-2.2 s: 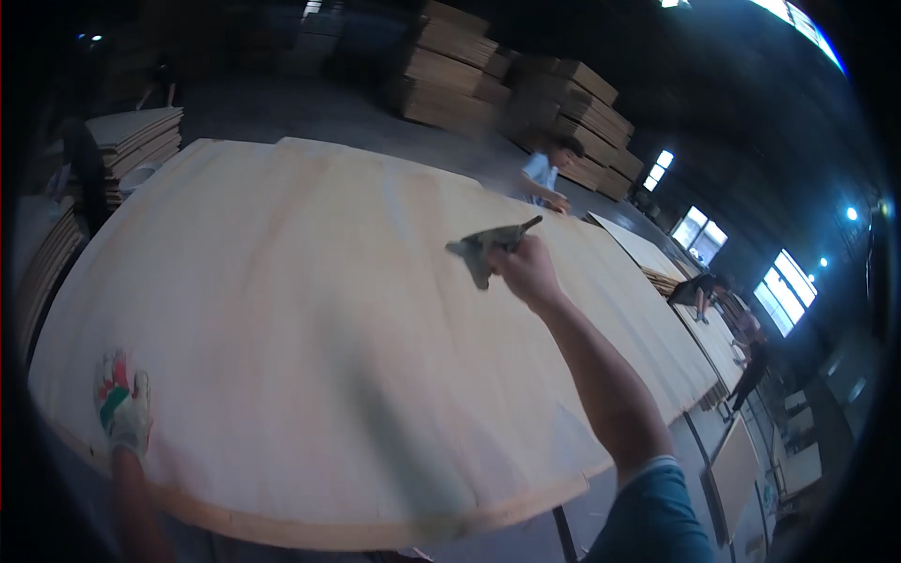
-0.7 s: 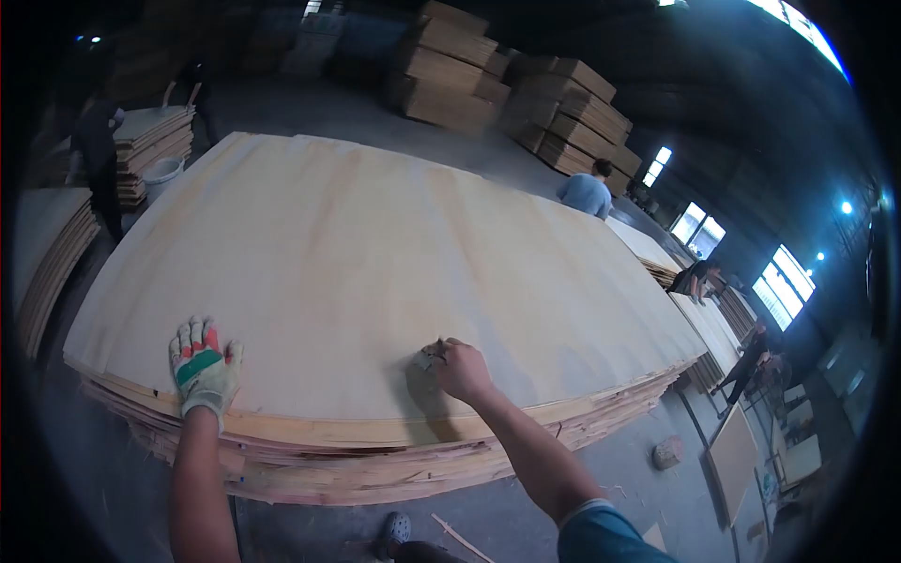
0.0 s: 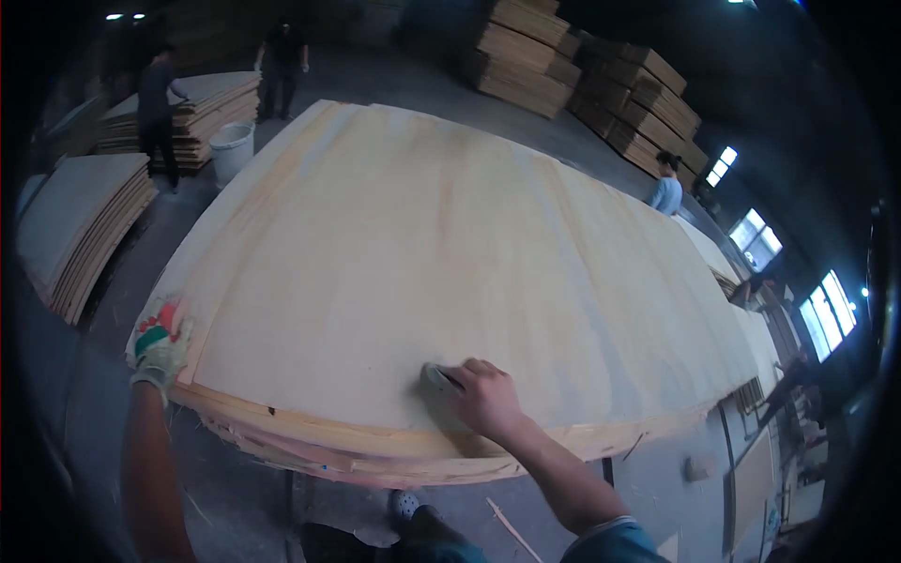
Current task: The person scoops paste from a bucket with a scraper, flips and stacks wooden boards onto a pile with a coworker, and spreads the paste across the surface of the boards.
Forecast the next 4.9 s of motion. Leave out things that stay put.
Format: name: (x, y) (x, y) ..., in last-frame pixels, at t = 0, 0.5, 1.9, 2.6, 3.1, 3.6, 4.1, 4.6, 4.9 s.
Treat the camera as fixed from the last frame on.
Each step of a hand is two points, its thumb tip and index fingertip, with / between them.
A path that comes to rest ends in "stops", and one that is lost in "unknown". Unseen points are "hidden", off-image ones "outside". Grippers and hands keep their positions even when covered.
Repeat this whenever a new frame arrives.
paste scraper: (441, 377) (370, 350) (252, 215) (173, 350) (284, 204) (185, 316) (200, 255) (173, 355) (132, 283)
left hand: (190, 323)/(171, 302) (164, 312)/(155, 284) (145, 326)/(143, 308) (134, 318)/(132, 298) (136, 314)/(137, 289) (129, 315)/(130, 293) (132, 322)/(131, 297) (129, 316)/(131, 293) (104, 312)/(110, 298)
right hand: (450, 386)/(448, 375) (360, 363)/(366, 355) (262, 220)/(257, 214) (177, 351)/(180, 343) (281, 204)/(286, 203) (191, 335)/(187, 316) (193, 265)/(201, 261) (174, 379)/(175, 359) (126, 298)/(131, 292)

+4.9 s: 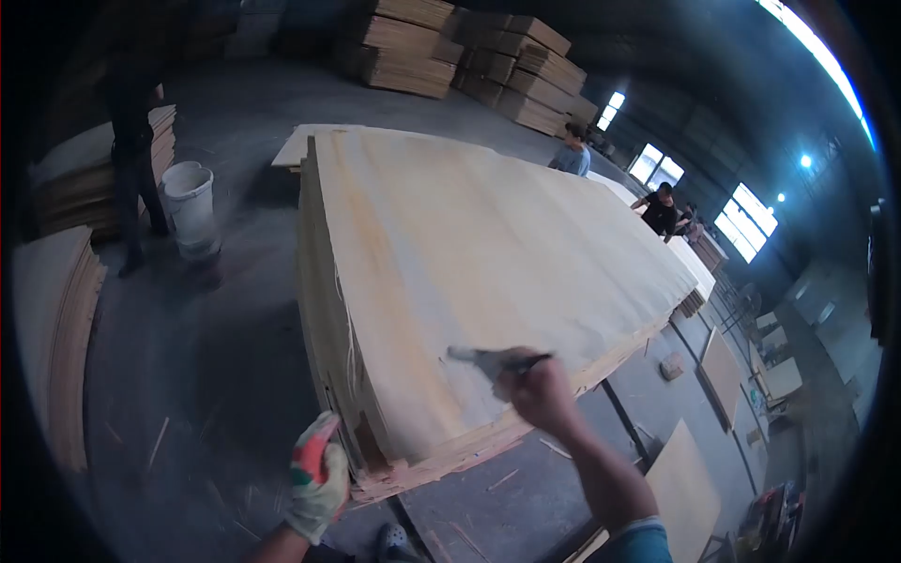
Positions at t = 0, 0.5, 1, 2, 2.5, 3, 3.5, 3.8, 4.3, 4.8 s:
paste scraper: (496, 363) (455, 359) (502, 327) (290, 178) (276, 168) (301, 162) (330, 155) (335, 157) (343, 200) (322, 187)
wooden board with gray paste streaks: (291, 146) (291, 146) (291, 146) (291, 146) (291, 146) (357, 152) (379, 128) (389, 116) (428, 103) (460, 89)
left hand: (332, 450)/(335, 426) (250, 440)/(251, 425) (233, 367)/(238, 357) unknown
right hand: (500, 379)/(493, 373) (473, 376)/(469, 357) (489, 339)/(487, 330) unknown

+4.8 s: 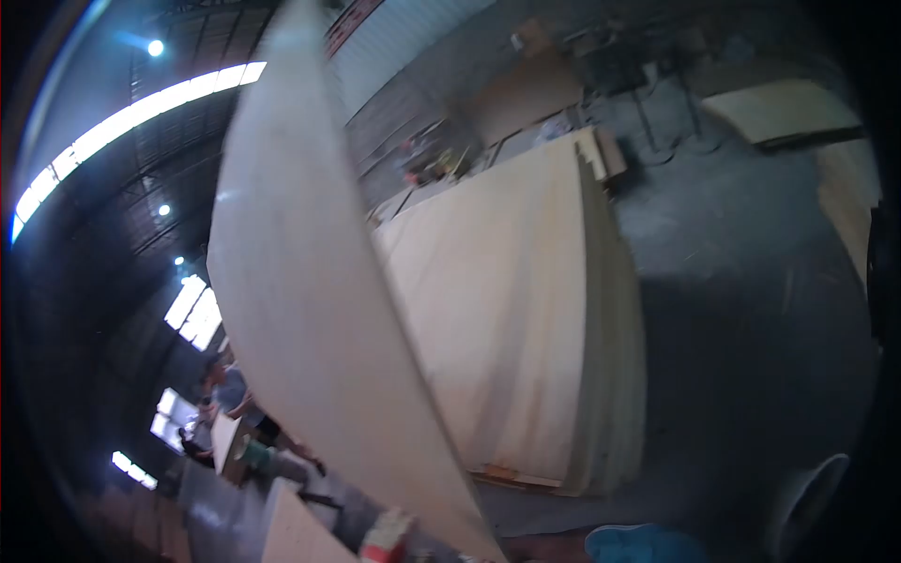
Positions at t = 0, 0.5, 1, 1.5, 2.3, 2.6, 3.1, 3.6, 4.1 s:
paste scraper: (580, 559) (634, 556) hidden (776, 507) hidden hidden hidden hidden hidden
wooden board with gray paste streaks: (310, 303) (412, 362) (346, 318) stops
left hand: (430, 558)/(417, 528) (485, 477)/(490, 469) (472, 456)/(463, 432) (766, 549)/(764, 546) unknown
right hand: (551, 526)/(561, 530) (629, 562)/(634, 562) unknown

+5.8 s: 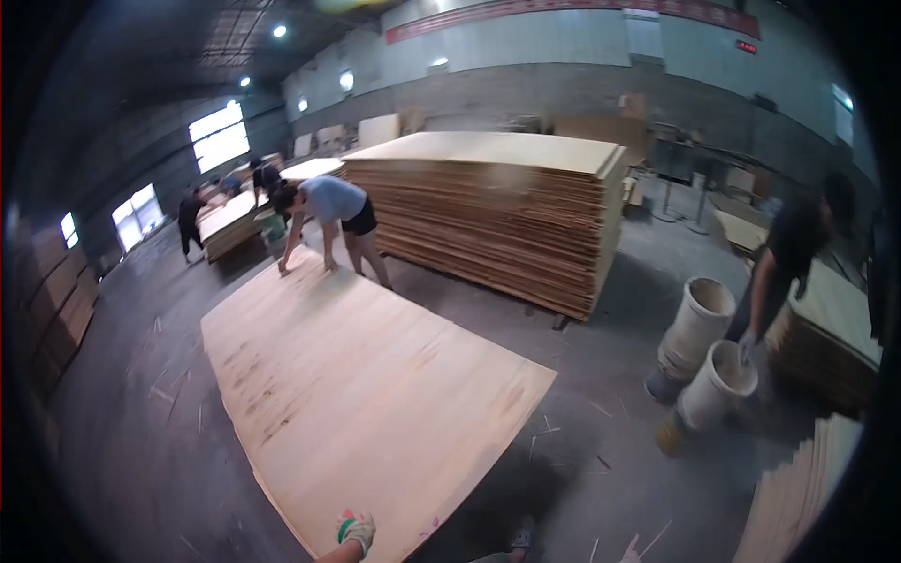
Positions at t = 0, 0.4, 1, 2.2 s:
paste scraper: hidden (695, 395) hidden (535, 346)
wooden board with pink marks: (359, 387) (359, 387) (359, 387) (429, 369)

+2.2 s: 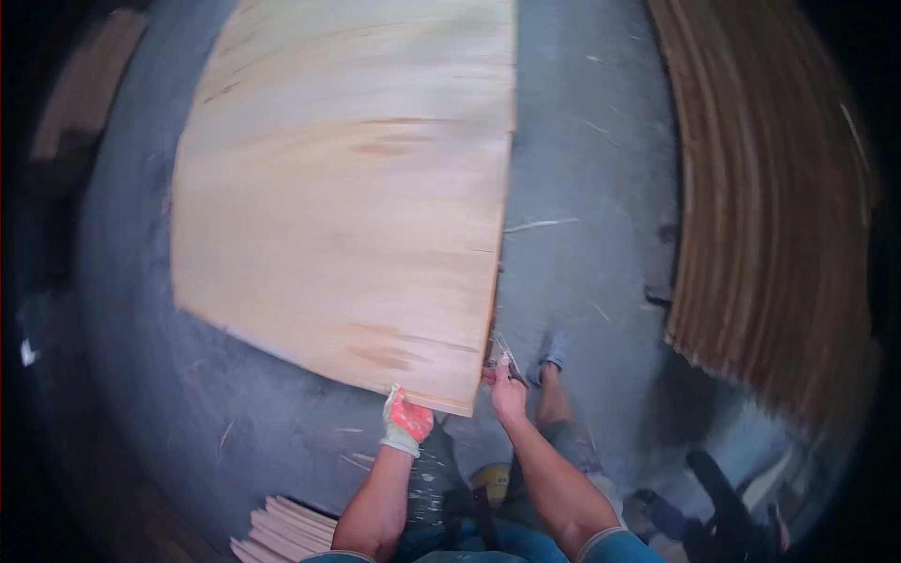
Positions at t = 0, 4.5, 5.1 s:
paste scraper: (505, 358) (824, 473) hidden

